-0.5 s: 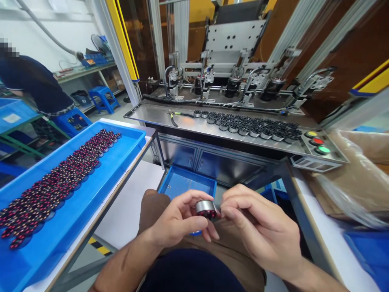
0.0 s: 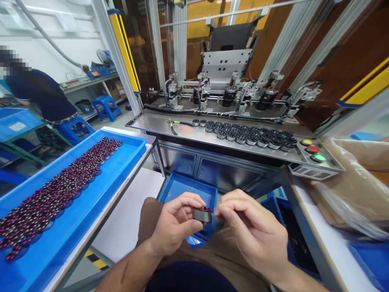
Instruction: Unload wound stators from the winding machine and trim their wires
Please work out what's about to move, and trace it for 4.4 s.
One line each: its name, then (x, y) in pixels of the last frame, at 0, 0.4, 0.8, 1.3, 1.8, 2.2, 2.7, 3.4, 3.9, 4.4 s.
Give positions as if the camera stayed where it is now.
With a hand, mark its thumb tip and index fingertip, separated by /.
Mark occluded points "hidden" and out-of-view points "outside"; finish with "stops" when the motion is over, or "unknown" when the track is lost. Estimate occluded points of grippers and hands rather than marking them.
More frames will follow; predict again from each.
stator wound with red wire: (202, 214) (198, 204) (204, 212) (202, 212) (200, 213) (197, 213) (184, 225) (144, 187) (155, 195) (188, 202)
green and black wire cutters: (174, 126) (174, 126) (174, 126) (174, 126) (174, 126) (174, 126) (174, 126) (174, 124) (195, 189) (214, 237)
left hand: (202, 225)/(200, 207) (198, 220)/(192, 204) (202, 230)/(199, 207) (210, 224)/(204, 197) (209, 228)/(206, 202) (202, 221)/(205, 204) (185, 231)/(192, 217) (147, 192)/(148, 180) (155, 191)/(157, 187) (195, 210)/(192, 191)
right hand: (222, 205)/(219, 218) (211, 216)/(202, 235) (212, 215)/(193, 212) (209, 224)/(207, 209) (214, 215)/(216, 228) (226, 208)/(227, 214) (200, 197)/(210, 205) (172, 128)/(174, 123) (192, 196)/(188, 182) (207, 250)/(205, 219)

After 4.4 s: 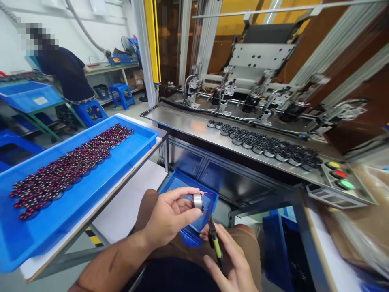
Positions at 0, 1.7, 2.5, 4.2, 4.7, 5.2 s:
stator wound with red wire: (197, 202) (197, 215) (195, 209) (194, 207) (193, 206) (113, 181)
green and black wire cutters: (215, 242) (213, 239) (223, 240) hidden hidden (201, 145)
left hand: (204, 212)/(202, 192) (197, 221)/(202, 209) (195, 221)/(201, 206) (189, 214)/(195, 207) (190, 212)/(198, 204) (113, 183)/(110, 171)
right hand: (207, 253)/(210, 222) (211, 245)/(206, 218) (222, 253)/(214, 222) unknown

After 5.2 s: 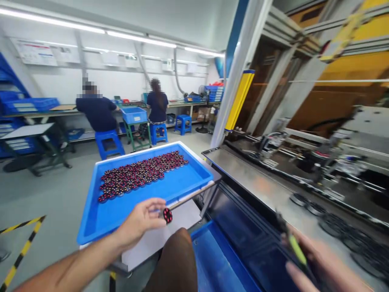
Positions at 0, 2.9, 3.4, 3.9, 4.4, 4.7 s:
green and black wire cutters: (293, 242) (281, 191) stops

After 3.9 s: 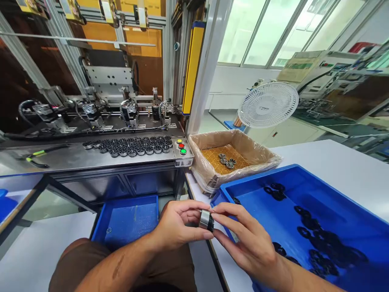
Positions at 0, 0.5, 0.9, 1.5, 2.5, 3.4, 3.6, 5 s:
silver stator core: (205, 220) (204, 223) (201, 207) (196, 214) (204, 227) (204, 230) (203, 231) hidden
black plastic end cap: (211, 223) (211, 228) (201, 212) (191, 214) (199, 225) (198, 228) (198, 229) hidden
black plastic end cap: hidden hidden hidden (241, 185) (211, 229) (210, 232) (210, 234) hidden
left hand: (213, 243)/(210, 209) (214, 245)/(212, 214) (201, 208)/(205, 197) (204, 228)/(205, 205) (214, 250)/(211, 214) (212, 256)/(212, 218) (212, 259)/(213, 218) (104, 146)/(106, 143)
right hand: (220, 223)/(212, 218) (219, 234)/(212, 226) (239, 186)/(240, 184) (246, 188)/(243, 185) (221, 229)/(211, 221) (221, 235)/(212, 225) (219, 238)/(209, 227) unknown

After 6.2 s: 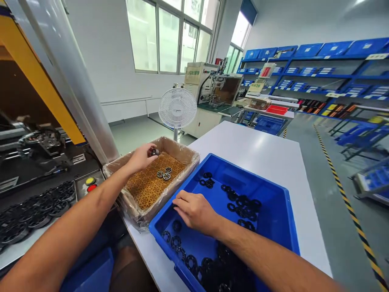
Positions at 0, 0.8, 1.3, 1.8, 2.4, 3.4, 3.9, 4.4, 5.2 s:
silver stator core: (153, 152) outside outside outside outside outside outside outside outside
black plastic end cap: (175, 205) outside outside outside outside outside outside outside outside

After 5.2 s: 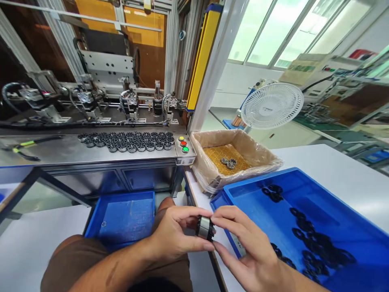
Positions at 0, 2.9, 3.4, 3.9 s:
silver stator core: hidden (245, 143) (186, 199) (203, 232)
black plastic end cap: hidden hidden (232, 194) (211, 239)
left hand: (215, 256)/(213, 217) (243, 147)/(247, 143) (192, 221)/(193, 192) (214, 269)/(209, 219)

